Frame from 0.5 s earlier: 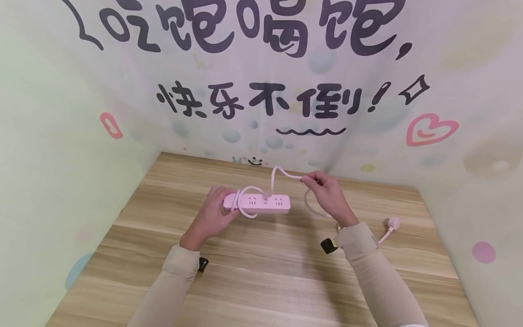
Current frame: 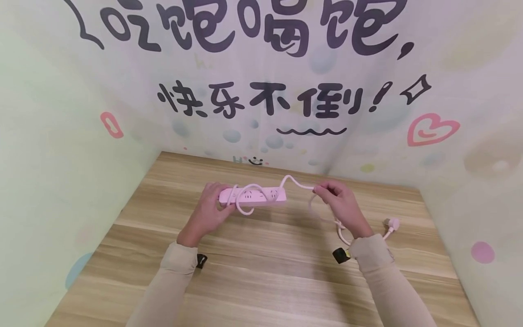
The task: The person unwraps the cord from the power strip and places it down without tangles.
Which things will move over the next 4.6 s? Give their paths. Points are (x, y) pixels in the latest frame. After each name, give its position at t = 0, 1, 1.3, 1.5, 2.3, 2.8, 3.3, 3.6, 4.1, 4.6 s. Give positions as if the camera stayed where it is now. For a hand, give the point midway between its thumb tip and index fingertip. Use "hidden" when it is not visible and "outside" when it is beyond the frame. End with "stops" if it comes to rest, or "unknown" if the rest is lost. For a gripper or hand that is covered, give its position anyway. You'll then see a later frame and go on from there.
pink power strip with cord: (253, 195) (248, 189) (248, 189) (249, 188) (255, 195) (257, 202) (257, 202) (252, 198) (246, 193) (240, 191)
right hand: (314, 190) (325, 217) (322, 216) (319, 213) (316, 196) (322, 188) (330, 179) (332, 181) (333, 195) (328, 215)

